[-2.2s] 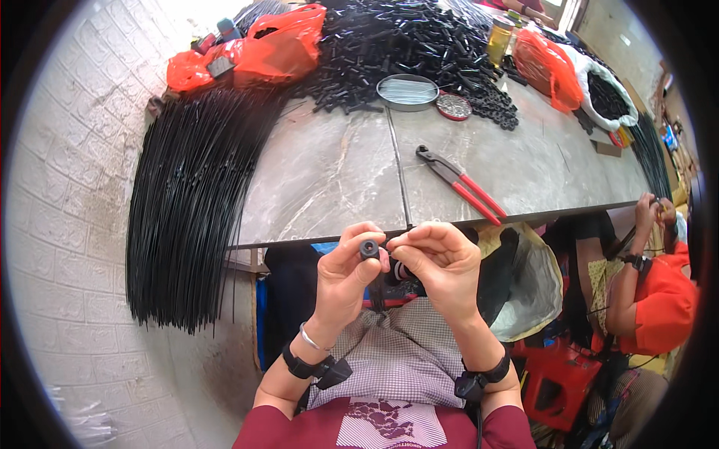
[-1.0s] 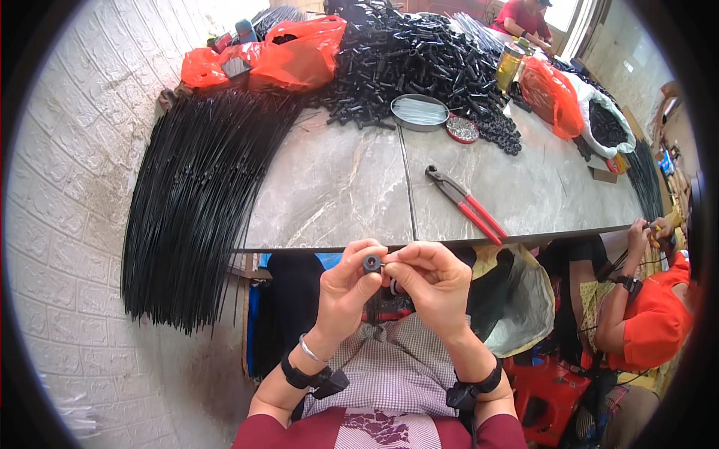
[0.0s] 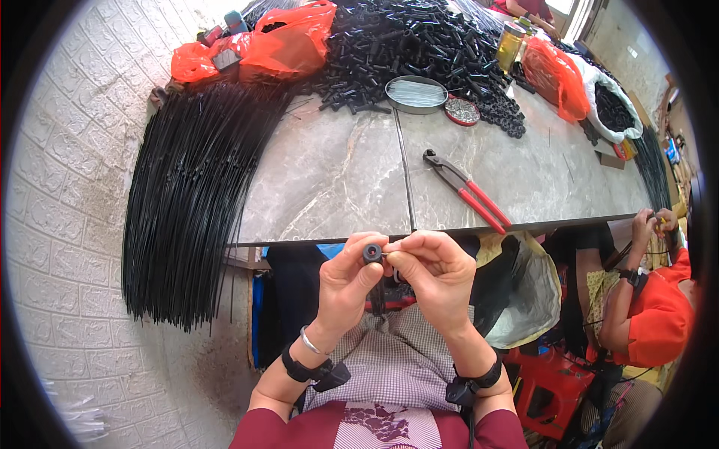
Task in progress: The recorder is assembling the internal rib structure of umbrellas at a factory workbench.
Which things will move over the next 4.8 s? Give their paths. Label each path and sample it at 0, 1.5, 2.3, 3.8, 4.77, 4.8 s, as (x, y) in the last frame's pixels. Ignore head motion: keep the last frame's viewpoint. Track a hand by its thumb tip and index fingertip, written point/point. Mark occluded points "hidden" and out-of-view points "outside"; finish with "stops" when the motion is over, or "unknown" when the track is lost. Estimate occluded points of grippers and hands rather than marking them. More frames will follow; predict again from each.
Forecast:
black umbrella rib and shaft assembly: (373, 255) (372, 258) (345, 249) (348, 264) (348, 274) (347, 271)
red-handled end-cutting pliers: (465, 190) (465, 190) (409, 304) (403, 321) (394, 320) (396, 318)
left hand: (380, 270)/(384, 239) (376, 268)/(384, 232) (326, 223)/(359, 232) (326, 239)/(370, 254) (329, 244)/(367, 265) (328, 242)/(366, 263)
right hand: (396, 258)/(401, 242) (415, 249)/(425, 223) (435, 328)/(414, 304) (426, 338)/(404, 323) (409, 346)/(416, 354) (409, 344)/(416, 352)

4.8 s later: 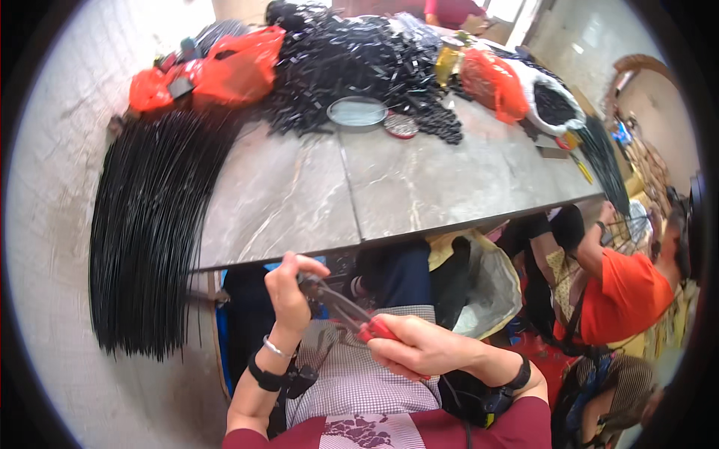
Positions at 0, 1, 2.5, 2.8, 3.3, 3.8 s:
black umbrella rib and shaft assembly: (306, 283) (316, 280) (262, 352) (243, 347) hidden hidden
red-handled end-cutting pliers: (357, 319) (419, 192) stops
left hand: (285, 255)/(323, 273) (341, 278)/(343, 260) (272, 384)/(264, 383) (258, 374)/(239, 371) (317, 413)/(308, 411) (308, 398)/(303, 397)
right hand: (375, 343)/(383, 350) (391, 252)/(396, 220) (390, 356)/(374, 342) (389, 336)/(382, 324) (391, 323)/(384, 312) (396, 312)/(386, 305)

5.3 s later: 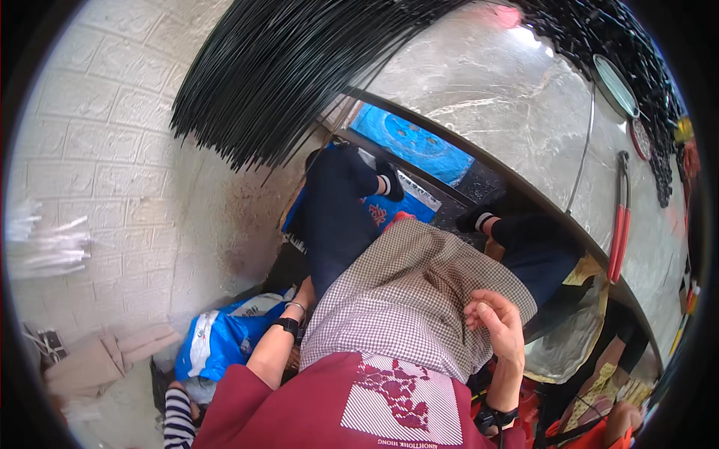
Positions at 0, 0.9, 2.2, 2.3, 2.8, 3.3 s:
left hand: (323, 287)/(325, 278) (327, 297)/(331, 291) unknown
right hand: (480, 305)/(472, 294) (483, 290)/(477, 284) (548, 271)/(542, 263) (551, 271)/(543, 263) (549, 274)/(542, 266) (539, 285)/(533, 273)

